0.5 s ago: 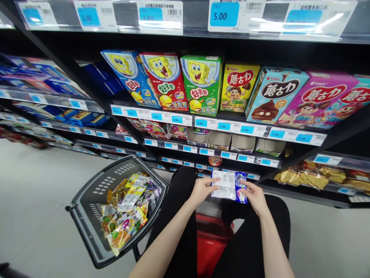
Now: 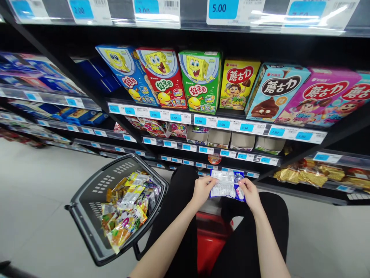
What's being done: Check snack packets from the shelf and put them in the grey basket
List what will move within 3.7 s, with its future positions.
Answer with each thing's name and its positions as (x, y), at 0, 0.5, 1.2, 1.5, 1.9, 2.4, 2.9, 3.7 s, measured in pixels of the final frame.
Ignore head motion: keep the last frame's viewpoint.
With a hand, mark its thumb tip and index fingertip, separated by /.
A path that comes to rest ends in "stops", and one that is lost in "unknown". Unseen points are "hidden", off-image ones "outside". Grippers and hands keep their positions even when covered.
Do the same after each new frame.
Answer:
purple blueberry gummy packet: (227, 185) (228, 186) (230, 186) (230, 185) (231, 179) (233, 187) (238, 196) (170, 194)
left hand: (217, 180)/(219, 183) (218, 180)/(213, 170) (219, 182)/(211, 190) (218, 181)/(215, 188) (214, 176)/(216, 181) (226, 201)/(225, 190) (230, 214)/(232, 211) (167, 217)/(168, 216)
right hand: (239, 181)/(239, 186) (240, 182)/(244, 178) (241, 181)/(242, 181) (241, 181)/(247, 189) (249, 181)/(247, 178) (248, 181)/(252, 178) (249, 182)/(252, 179) (250, 183)/(250, 182)

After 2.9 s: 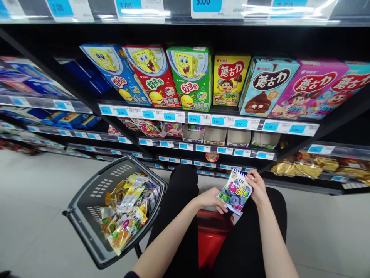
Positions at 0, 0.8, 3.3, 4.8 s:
purple blueberry gummy packet: (236, 192) (167, 193) hidden hidden
purple blueberry gummy packet: hidden hidden (184, 129) (223, 184)
left hand: (228, 209)/(230, 206) (165, 216)/(166, 215) (192, 125)/(187, 124) (215, 190)/(214, 183)
right hand: (246, 178)/(249, 174) (248, 178)/(248, 178) (230, 187)/(229, 188) (233, 188)/(232, 179)

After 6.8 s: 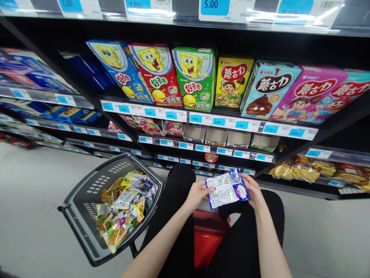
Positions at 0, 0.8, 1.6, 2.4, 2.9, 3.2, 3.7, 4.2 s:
purple blueberry gummy packet: (227, 189) (223, 185) (227, 190) (225, 189) (226, 188) (225, 182) (225, 186) (227, 192)
left hand: (215, 189)/(215, 184) (213, 186)/(213, 180) (216, 190)/(216, 185) (214, 188)/(215, 185) (215, 188)/(214, 191) (209, 183)/(212, 183) (218, 197)/(216, 190) (223, 209)/(222, 204)
right hand: (244, 182)/(240, 174) (240, 183)/(242, 175) (241, 182)/(240, 183) (236, 184)/(239, 187) (238, 182)/(247, 190) (243, 181)/(239, 179) (238, 179)/(239, 174) (240, 179)/(243, 174)

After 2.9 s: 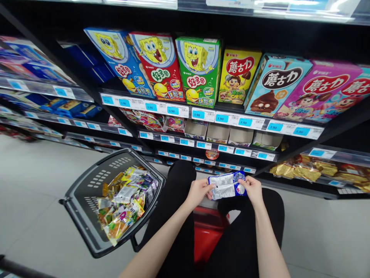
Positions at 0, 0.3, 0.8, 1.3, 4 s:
left hand: (216, 185)/(215, 188) (210, 180)/(213, 180) (219, 194)/(217, 187) (223, 206)/(223, 201) unknown
right hand: (239, 180)/(247, 188) (244, 179)/(240, 177) (239, 177)/(241, 172) (241, 177)/(244, 172) (228, 185)/(227, 187)

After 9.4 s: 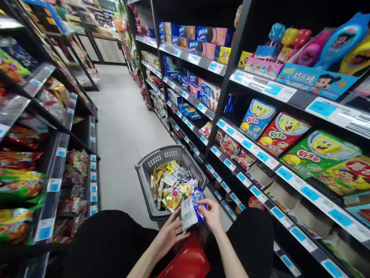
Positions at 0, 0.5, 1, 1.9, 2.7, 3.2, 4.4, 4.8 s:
left hand: (179, 215)/(180, 204) (182, 216)/(182, 204) (177, 209)/(180, 209) (177, 209)/(172, 200) (176, 212)/(179, 216) (174, 207)/(176, 211) (178, 211)/(180, 207) (182, 214)/(180, 207)
right hand: (199, 206)/(197, 204) (203, 207)/(203, 207) (199, 204)/(201, 207) (197, 207)/(203, 202) (201, 205)/(199, 207) (202, 209)/(199, 203) (203, 206)/(203, 208) (203, 205)/(205, 194)

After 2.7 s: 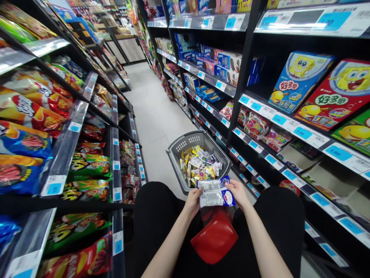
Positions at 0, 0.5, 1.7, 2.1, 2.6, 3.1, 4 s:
right hand: (225, 183)/(224, 185) (227, 187)/(223, 181) (227, 184)/(228, 187) (227, 183)/(229, 174) (230, 182)/(231, 183) stops

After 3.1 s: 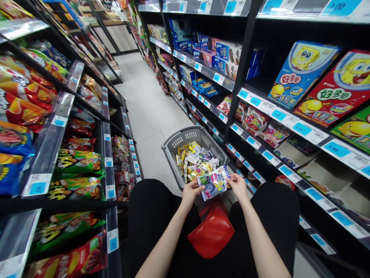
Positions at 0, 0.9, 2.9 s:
purple blueberry gummy packet: (213, 183) (213, 184) (209, 159)
grey shopping basket: (194, 158) (194, 158) (184, 160)
left hand: (205, 187)/(204, 182) (205, 186)/(204, 183) (207, 202)/(209, 197)
right hand: (226, 178)/(228, 180) (226, 180)/(227, 182) (306, 140)/(308, 141)

